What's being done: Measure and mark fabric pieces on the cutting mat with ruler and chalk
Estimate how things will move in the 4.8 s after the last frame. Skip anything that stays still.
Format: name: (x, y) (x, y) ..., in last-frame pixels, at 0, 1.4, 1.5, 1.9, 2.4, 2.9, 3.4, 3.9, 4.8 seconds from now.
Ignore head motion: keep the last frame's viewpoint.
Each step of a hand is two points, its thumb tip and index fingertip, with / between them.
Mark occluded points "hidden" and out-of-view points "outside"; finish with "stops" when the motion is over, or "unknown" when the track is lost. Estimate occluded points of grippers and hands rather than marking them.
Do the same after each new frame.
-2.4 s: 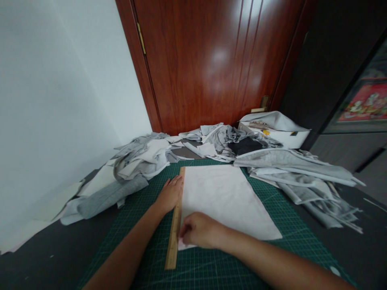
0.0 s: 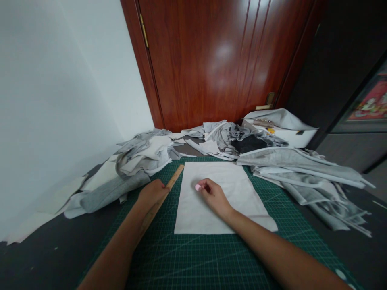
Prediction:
wooden ruler: (158, 205) (175, 205) stops
left hand: (167, 188)/(165, 192) (179, 183)/(180, 181) stops

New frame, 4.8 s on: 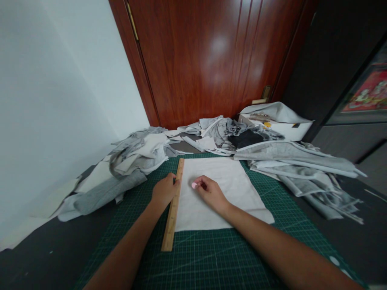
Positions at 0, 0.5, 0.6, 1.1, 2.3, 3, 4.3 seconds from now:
pink tailor's chalk: (194, 185) (194, 185) (194, 185) (194, 185) (187, 162) stops
left hand: (177, 181)/(175, 179) (177, 181)/(175, 179) (177, 181)/(175, 179) (178, 181)/(176, 179) (176, 182)/(183, 173) stops
right hand: (195, 185)/(194, 186) (196, 185)/(194, 186) (196, 185)/(194, 186) (196, 186)/(194, 186) (188, 162)/(187, 161) stops

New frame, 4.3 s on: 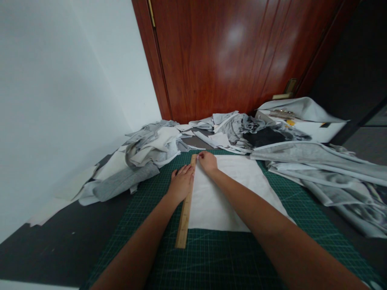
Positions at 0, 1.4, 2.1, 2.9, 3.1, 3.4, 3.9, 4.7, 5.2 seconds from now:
wooden ruler: (188, 200) (188, 199) (188, 199) (186, 200) (177, 198) (171, 197) (167, 198) (168, 201) (168, 201)
pink tailor's chalk: (198, 157) (195, 175) (194, 205) (252, 168) (250, 170) (251, 169) (268, 168) (270, 170) (271, 172)
square white fabric piece: (226, 193) (226, 193) (226, 193) (226, 193) (226, 193) (226, 193) (226, 193) (227, 191) (288, 137)
left hand: (192, 175)/(196, 168) (191, 174)/(195, 168) (191, 174)/(196, 167) (191, 176)/(194, 166) (185, 175)/(190, 166) (178, 174)/(182, 166) (174, 173)/(179, 166) (188, 179)/(190, 177) (184, 172)/(186, 170)
right hand: (199, 156)/(198, 156) (197, 176)/(195, 177) (194, 210)/(190, 210) (252, 168)/(252, 170) (250, 169)/(250, 171) (251, 168)/(252, 170) (268, 167)/(268, 169) (252, 175)/(252, 177) (341, 103)/(346, 101)

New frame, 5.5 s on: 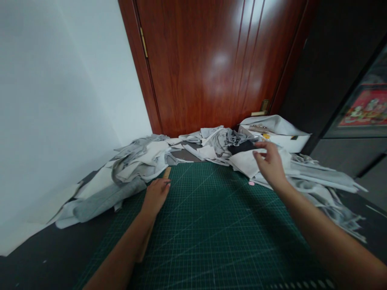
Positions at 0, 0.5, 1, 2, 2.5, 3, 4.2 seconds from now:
wooden ruler: (154, 219) (155, 213) (158, 213) (164, 211) stops
off-white fabric piece: hidden hidden hidden hidden hidden (148, 156) (136, 157)
left hand: (168, 184)/(171, 182) (161, 185)/(162, 181) (167, 189)/(170, 182) (152, 183)/(154, 175) (148, 178)/(149, 172) (135, 175)/(142, 168) (128, 147)/(126, 149)
right hand: (256, 151)/(256, 145) (251, 181)/(254, 180) (247, 183)/(246, 180) (245, 183)/(240, 181) stops

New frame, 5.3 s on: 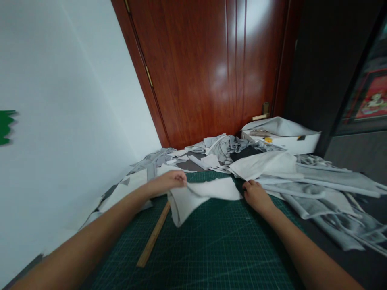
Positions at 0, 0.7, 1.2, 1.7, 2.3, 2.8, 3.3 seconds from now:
wooden ruler: (161, 222) (161, 222) (161, 222) (161, 222) (159, 218) (151, 216) (151, 216)
off-white fabric piece: hidden (213, 231) (217, 226) (218, 219) (217, 222) (219, 223) (208, 221)
grayish-white fabric piece: hidden (192, 252) (201, 212) (172, 199) (146, 186) stops
right hand: (248, 191)/(243, 188) (235, 200)/(230, 202) (235, 193)/(228, 192) (239, 190)/(235, 188) (231, 192)/(228, 192) (233, 195)/(235, 193) (225, 199)/(224, 196)

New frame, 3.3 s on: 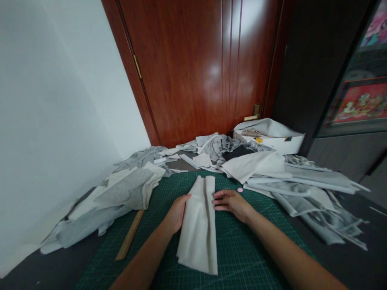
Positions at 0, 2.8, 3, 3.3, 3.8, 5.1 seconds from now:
off-white fabric piece: (200, 224) (193, 211) (193, 211) (193, 211) (195, 211) (188, 213)

